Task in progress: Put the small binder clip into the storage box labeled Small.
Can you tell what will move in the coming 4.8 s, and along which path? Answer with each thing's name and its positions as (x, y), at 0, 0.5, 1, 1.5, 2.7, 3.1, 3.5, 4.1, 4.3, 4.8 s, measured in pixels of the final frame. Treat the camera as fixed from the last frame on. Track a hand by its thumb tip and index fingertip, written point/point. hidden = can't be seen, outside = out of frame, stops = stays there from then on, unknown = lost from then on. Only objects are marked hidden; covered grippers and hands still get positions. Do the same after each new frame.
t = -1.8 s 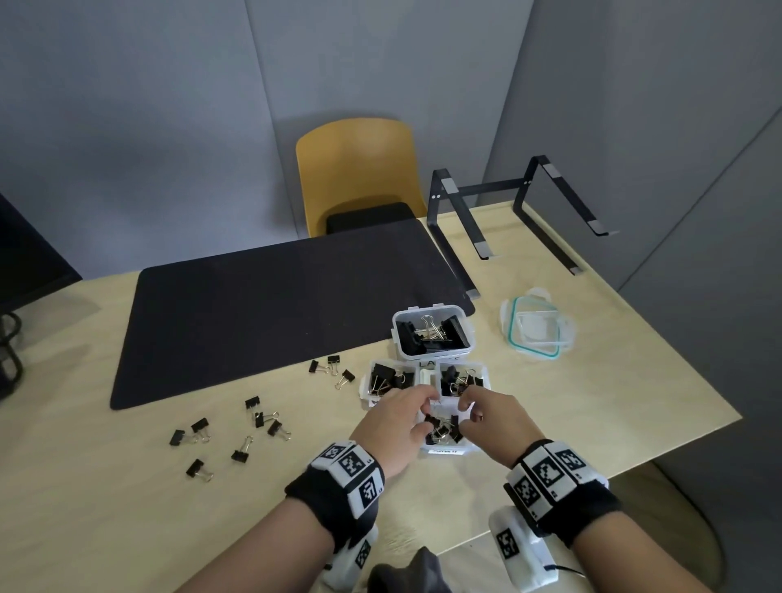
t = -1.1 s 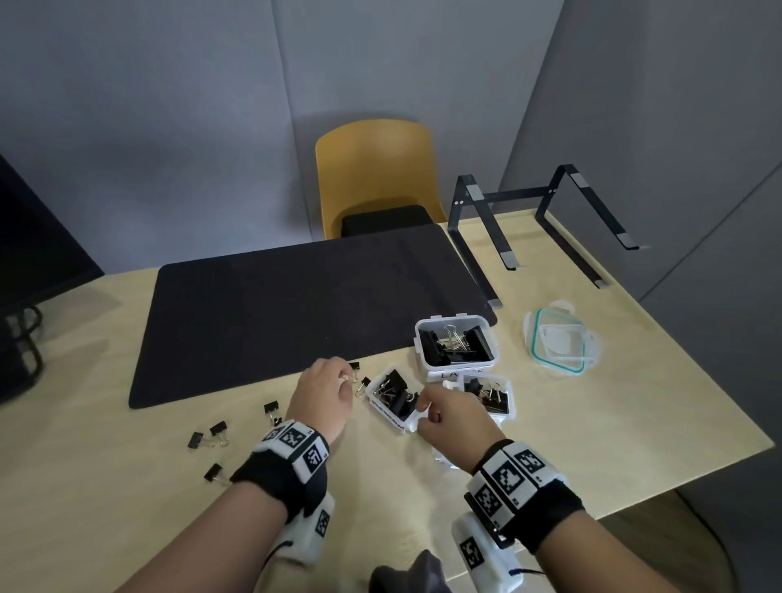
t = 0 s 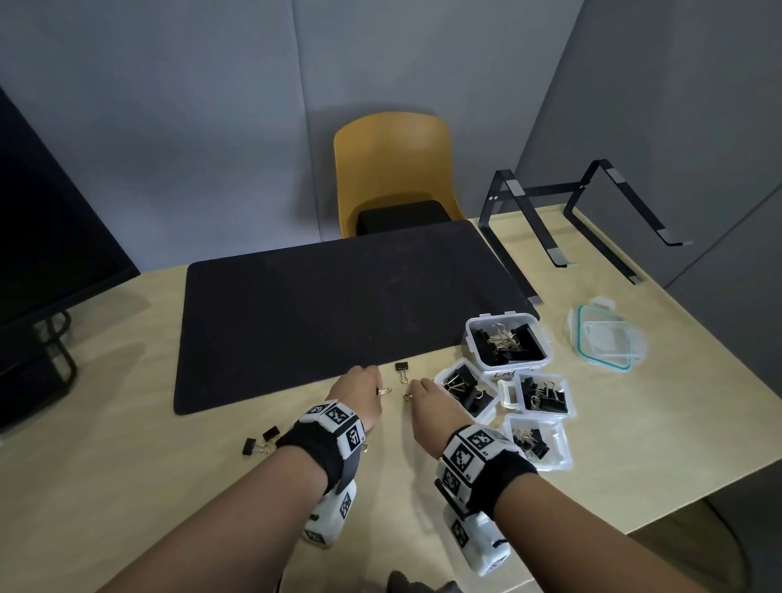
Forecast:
small black binder clip: (381, 391) (384, 396) (403, 407) (485, 424) hidden hidden hidden hidden hidden hidden
small black binder clip: (408, 396) (410, 422) (433, 438) hidden hidden hidden hidden hidden hidden hidden
small black binder clip: (361, 443) (361, 443) (361, 443) (361, 443) hidden (357, 439) (355, 436) (450, 439) (477, 433) (522, 436)
left hand: (371, 390)/(380, 384) (381, 393)/(383, 390) (400, 405)/(405, 400) (479, 420)/(481, 416) (366, 426)/(369, 415) (349, 432)/(362, 420) (354, 431)/(355, 429) (437, 433)/(448, 434) (473, 428)/(481, 425) (523, 434)/(513, 414)
right hand: (425, 410)/(410, 389) (428, 417)/(408, 406) (439, 431)/(440, 425) (544, 422)/(546, 422) (438, 402)/(427, 392) (410, 402)/(392, 359) (412, 393)/(402, 383) (487, 421)/(483, 427) (532, 421)/(535, 430) (555, 418)/(541, 420)

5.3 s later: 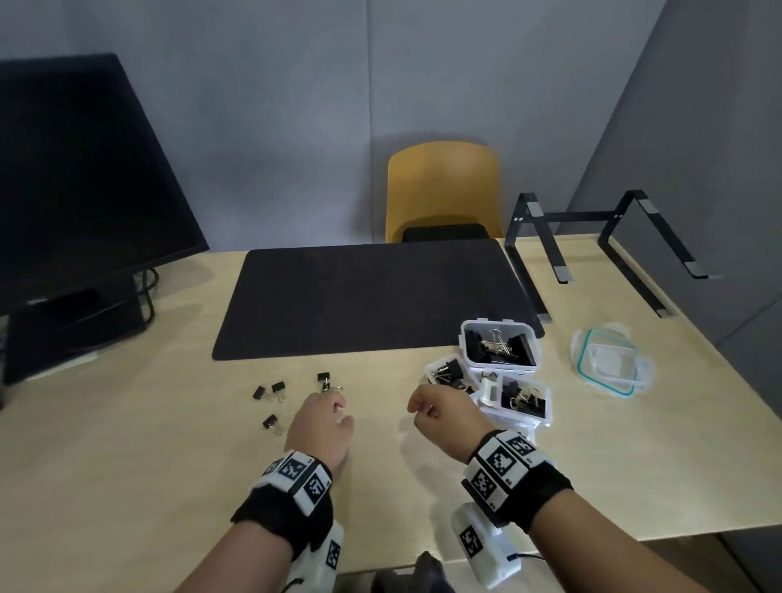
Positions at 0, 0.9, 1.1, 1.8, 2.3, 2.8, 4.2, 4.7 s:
small black binder clip: (303, 414) (293, 404) (296, 402) (411, 410) (490, 426) hidden hidden hidden
small black binder clip: (328, 388) (321, 386) (330, 389) (473, 404) hidden hidden hidden hidden
small black binder clip: (324, 377) (324, 377) (324, 377) (324, 377) (324, 377) (324, 377) (373, 402) (507, 418)
small black binder clip: (279, 388) (279, 388) (279, 388) (279, 388) (279, 388) (279, 388) (335, 398) (435, 408)
left hand: (347, 410)/(346, 399) (298, 407)/(290, 403) (303, 405)/(295, 402) (413, 413)/(412, 405) (495, 429)/(498, 413) (383, 414)/(384, 407) (340, 397)/(342, 387) (442, 409)/(450, 405)
right hand: (424, 414)/(409, 412) (319, 393)/(330, 375) (333, 391)/(338, 381) (465, 407)/(475, 406) (523, 425)/(521, 417) (431, 411)/(427, 403) (365, 402)/(371, 394) (491, 415)/(503, 413)

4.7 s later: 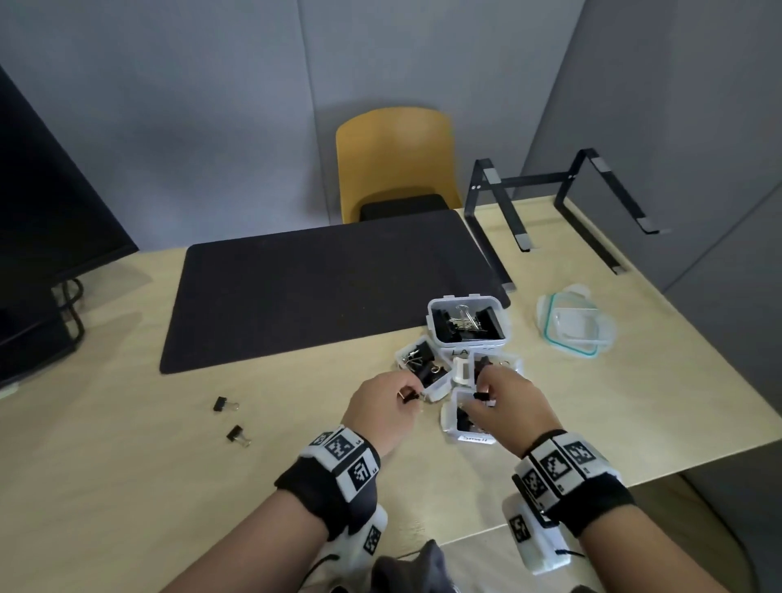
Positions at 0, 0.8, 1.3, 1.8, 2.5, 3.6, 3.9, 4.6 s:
small black binder clip: (221, 403) (221, 403) (222, 404) (223, 404) (267, 403) (479, 410) hidden hidden
left hand: (416, 396)/(425, 391) (391, 403)/(394, 394) (244, 411)/(252, 401) (215, 415)/(229, 391) (265, 410)/(266, 408) (471, 409)/(477, 406) (484, 393)/(481, 391) (407, 365)/(408, 349)
right hand: (467, 395)/(478, 392) (443, 396)/(436, 388) (313, 424)/(301, 415) (251, 435)/(235, 423) (321, 427)/(312, 423) (509, 400)/(500, 392) (519, 395)/(509, 387) (515, 387)/(489, 355)

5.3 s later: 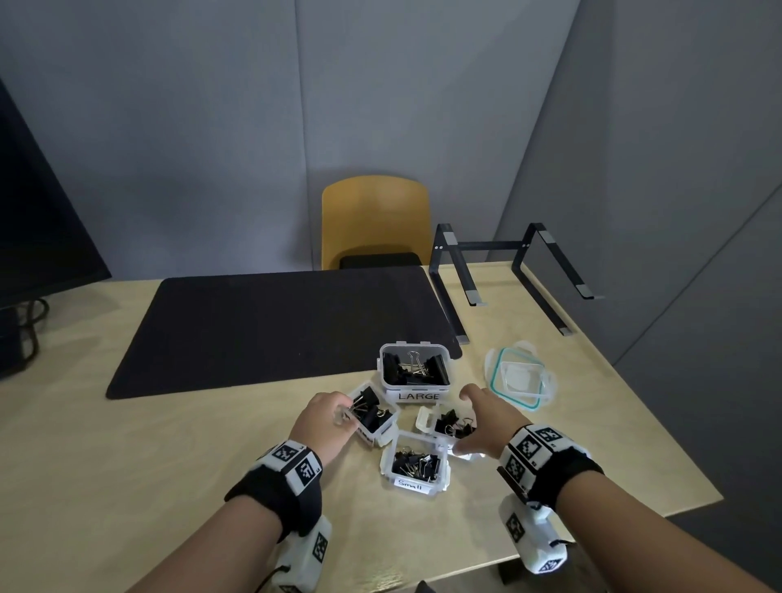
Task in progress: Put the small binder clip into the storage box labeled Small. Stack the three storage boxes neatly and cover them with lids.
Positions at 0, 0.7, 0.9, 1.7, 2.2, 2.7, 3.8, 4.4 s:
clear storage box labeled MEDIUM in capitals: (370, 413) (371, 416) (369, 419) (371, 432) (368, 433) (371, 432) (375, 420) (371, 420)
clear latched storage box labeled Medium: (453, 427) (410, 390) (391, 390) (369, 402) (366, 404) (364, 402) (393, 362) (385, 377)
left hand: (352, 416)/(353, 401) (349, 419)/(349, 413) (363, 425)/(349, 399) (367, 438)/(347, 428) (358, 434)/(342, 430) (358, 436)/(353, 426) (374, 415)/(374, 400) (377, 442)/(359, 392)
right hand: (453, 447)/(459, 398) (402, 408)/(415, 364) (380, 410)/(397, 372) (362, 419)/(378, 375) (360, 424)/(372, 384) (364, 425)/(368, 380) (389, 383)/(396, 336) (386, 402)/(384, 348)

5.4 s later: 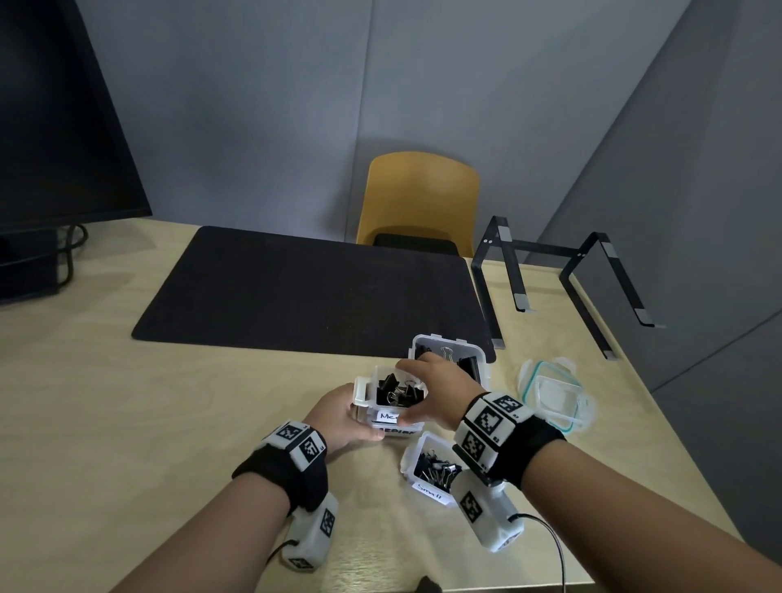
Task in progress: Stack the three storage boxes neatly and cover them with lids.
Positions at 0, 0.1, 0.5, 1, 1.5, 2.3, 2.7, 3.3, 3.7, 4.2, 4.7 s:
left hand: (385, 440)/(385, 404) (385, 439)/(385, 406) (371, 431)/(373, 397) (369, 398)/(358, 406) (417, 396)/(408, 350) (418, 423)/(414, 362) (400, 417)/(404, 366) (395, 412)/(400, 364) (391, 413)/(403, 365) (396, 417)/(412, 367) (398, 421)/(412, 358)
right hand: (397, 418)/(395, 360) (398, 419)/(393, 362) (398, 420)/(393, 360) (399, 419)/(394, 361) (423, 376)/(443, 388) (415, 387)/(429, 410) (438, 402)/(436, 405) (411, 417)/(428, 414) (418, 414)/(430, 413) (415, 389)/(426, 396) (412, 392)/(430, 371)

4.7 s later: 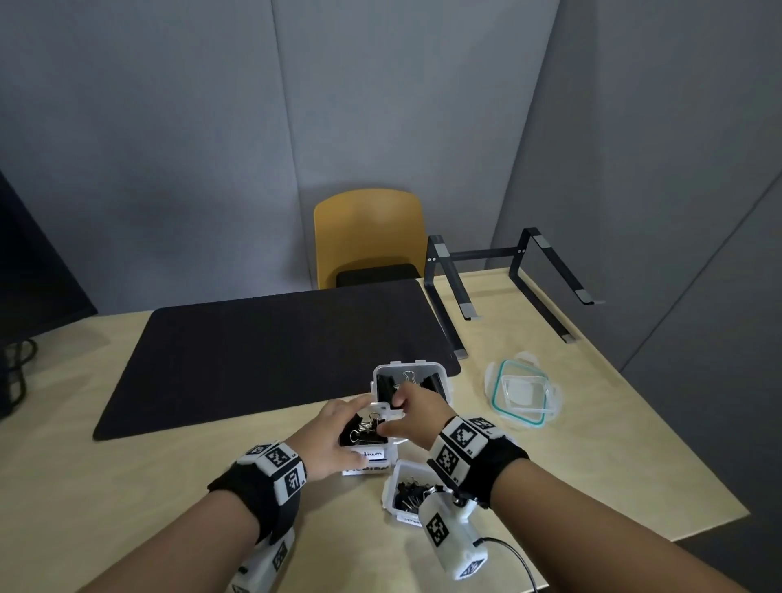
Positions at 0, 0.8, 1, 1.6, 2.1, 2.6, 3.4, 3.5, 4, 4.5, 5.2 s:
clear storage box labeled MEDIUM in capitals: (369, 466) (364, 453) (364, 459) (365, 465) (365, 466) (363, 465) (365, 465) (364, 465) (365, 463) (362, 465) (326, 459)
clear latched storage box labeled Medium: (369, 432) (363, 412) (358, 426) (360, 432) (359, 434) (358, 434) (359, 432) (359, 432) (360, 432) (360, 431) (368, 420)
left hand: (369, 458)/(372, 391) (359, 477)/(352, 433) (359, 480)/(353, 434) (358, 480)/(353, 430) (360, 482)/(354, 427) (323, 468)/(343, 432) (332, 452)/(336, 427) (338, 455)/(343, 432) (332, 449)/(341, 434) (326, 442)/(335, 431) (313, 445)/(321, 435)
right hand: (376, 425)/(392, 399) (369, 439)/(368, 387) (367, 450)/(363, 401) (372, 458)/(365, 406) (373, 456)/(372, 414) (374, 457)/(367, 404) (373, 458)/(367, 405) (375, 458)/(368, 410) (372, 456)/(365, 398) (371, 455)/(365, 402) (363, 445)/(378, 412)

